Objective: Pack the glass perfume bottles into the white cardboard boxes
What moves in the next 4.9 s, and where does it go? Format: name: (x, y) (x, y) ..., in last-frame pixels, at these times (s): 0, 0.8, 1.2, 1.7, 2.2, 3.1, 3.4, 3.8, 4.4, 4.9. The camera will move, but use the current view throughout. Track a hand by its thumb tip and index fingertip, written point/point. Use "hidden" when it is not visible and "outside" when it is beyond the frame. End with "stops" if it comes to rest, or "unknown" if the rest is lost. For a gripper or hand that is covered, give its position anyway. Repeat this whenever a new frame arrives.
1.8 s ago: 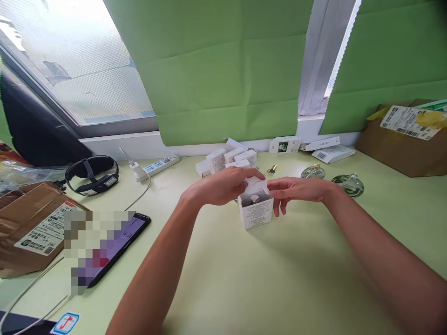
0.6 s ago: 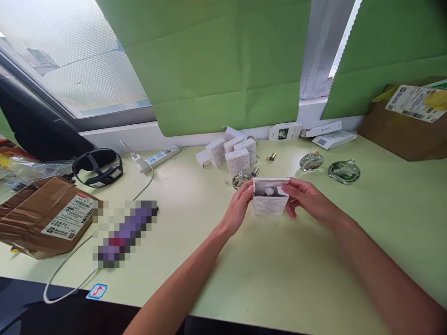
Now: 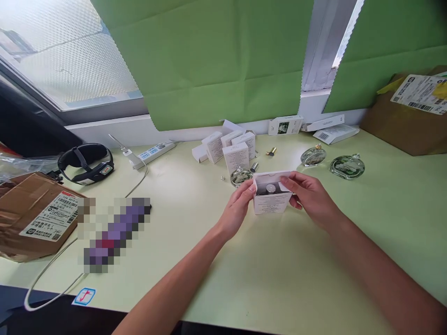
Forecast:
left hand: (255, 185)/(265, 180) (258, 188)/(265, 184) (257, 188)/(265, 186) (259, 190)/(264, 181) (257, 189)/(263, 180) (258, 189)/(269, 184) (259, 191)/(270, 187) (258, 190)/(270, 187) (259, 192)/(272, 189) (257, 193)/(266, 190)
right hand: (281, 179)/(281, 187) (284, 182)/(280, 180) (283, 182)/(280, 181) (281, 190)/(276, 181) (283, 184)/(274, 179) (283, 194)/(278, 189) (283, 200)/(277, 189) (283, 198)/(276, 188) (283, 199)/(276, 189) (282, 194)/(273, 192)

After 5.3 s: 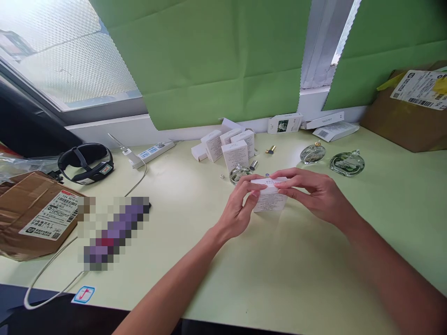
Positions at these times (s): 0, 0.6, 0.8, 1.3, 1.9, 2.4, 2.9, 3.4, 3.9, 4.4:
white perfume box with printed text: (270, 196) (270, 196) (270, 195) (270, 195) (270, 195) (269, 195) (269, 194) (269, 195) (269, 195) (250, 188)
left hand: (257, 192)/(267, 192) (258, 194)/(266, 186) (265, 201)/(266, 191) (264, 201)/(270, 200) (263, 200)/(270, 202) (265, 199)/(269, 190) (263, 198)/(268, 189) (261, 197)/(267, 187) (261, 197)/(266, 185) (239, 185)/(238, 171)
right hand: (283, 192)/(276, 190) (281, 190)/(276, 187) (282, 187)/(275, 185) (283, 190)/(277, 187) (285, 197)/(278, 192) (285, 198)/(276, 190) (283, 197)/(275, 189) (281, 198)/(272, 184) (282, 195)/(273, 181) (295, 170)/(291, 175)

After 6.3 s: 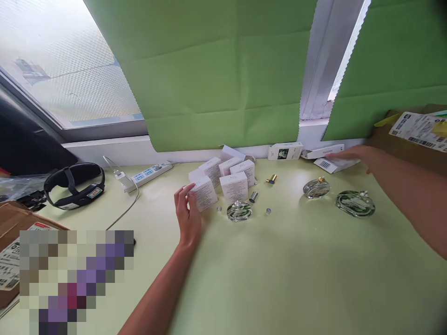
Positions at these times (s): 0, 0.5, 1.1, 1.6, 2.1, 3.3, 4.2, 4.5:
white box with orange flower picture: hidden hidden (363, 168) (288, 248) (284, 241) (284, 251) (286, 255) (288, 260)
left hand: (192, 193)/(195, 185) (192, 193)/(196, 185) (204, 204)/(191, 187) (286, 274)/(271, 222) (279, 267)/(268, 221) (282, 276)/(277, 230) (287, 284)/(280, 234) (291, 290)/(283, 237)

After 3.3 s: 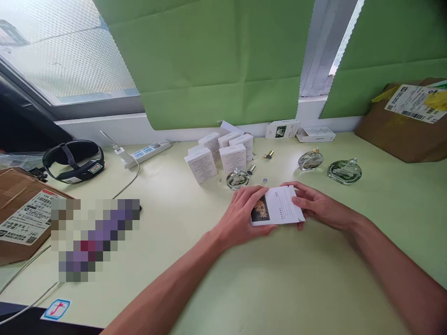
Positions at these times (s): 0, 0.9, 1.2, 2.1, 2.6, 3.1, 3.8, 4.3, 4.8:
left hand: (274, 227)/(270, 190) (277, 232)/(273, 192) (280, 235)/(276, 194) (280, 236)/(277, 194) (280, 236)/(277, 194) (281, 237)/(277, 193) (281, 238)/(276, 196) (273, 220)/(275, 202) (272, 206)/(275, 194)
right hand: (291, 198)/(278, 184) (296, 200)/(281, 183) (298, 204)/(286, 192) (296, 205)/(278, 187) (295, 204)/(277, 186) (297, 199)/(277, 185) (302, 222)/(276, 183) (319, 168)/(331, 153) unknown

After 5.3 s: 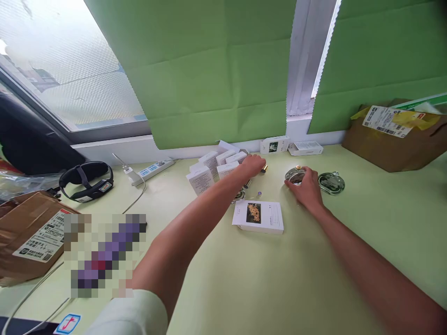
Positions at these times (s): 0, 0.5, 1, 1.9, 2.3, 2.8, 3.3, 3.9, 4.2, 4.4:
oval glass perfume bottle with gold neck: (295, 177) (290, 190) (280, 199) (277, 202) stops
small gold spray nozzle: (262, 170) (264, 171) (272, 180) (272, 185) (279, 190) stops
left hand: (260, 171)/(261, 167) (266, 172)/(267, 167) (274, 185)/(279, 171) (273, 186)/(284, 183) (279, 189)/(291, 185) (280, 191)/(289, 186) (285, 192)/(288, 183) (274, 185)/(283, 185) (275, 189)/(286, 191) (272, 190)/(287, 192)
right hand: (287, 181)/(301, 168) (280, 198)/(292, 182) (279, 205)/(281, 194) (283, 207)/(282, 196) (292, 193)/(292, 187) (284, 206)/(281, 195) (283, 209)/(283, 191) (284, 207)/(278, 192) stops

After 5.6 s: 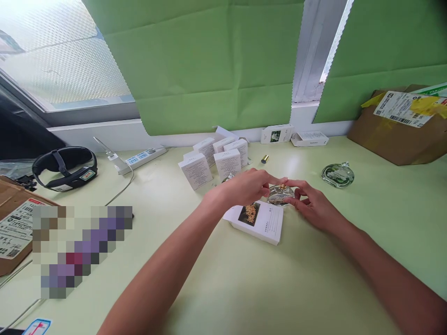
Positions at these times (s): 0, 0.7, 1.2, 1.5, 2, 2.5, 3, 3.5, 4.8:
gold perfume cap: (265, 159) (265, 159) (265, 159) (265, 159) (268, 156) (288, 166) (283, 181) stops
white folded cardboard insert: (309, 140) (309, 140) (309, 140) (309, 140) (309, 140) (309, 140) (309, 140) (309, 140) (277, 109)
left hand: (269, 190)/(286, 185) (267, 188)/(286, 179) (250, 169)/(252, 162) (253, 176)/(253, 169) (259, 191)/(262, 184) (260, 194)/(260, 186) (260, 194)/(259, 187) (260, 194)/(259, 186) (245, 137)/(236, 116)
right hand: (287, 199)/(282, 185) (287, 198)/(282, 185) (305, 184)/(309, 163) (297, 164)/(296, 163) (263, 158)/(265, 156) (291, 171)/(288, 161) (284, 188)/(280, 181) (294, 151)/(287, 144) (305, 82)/(309, 86)

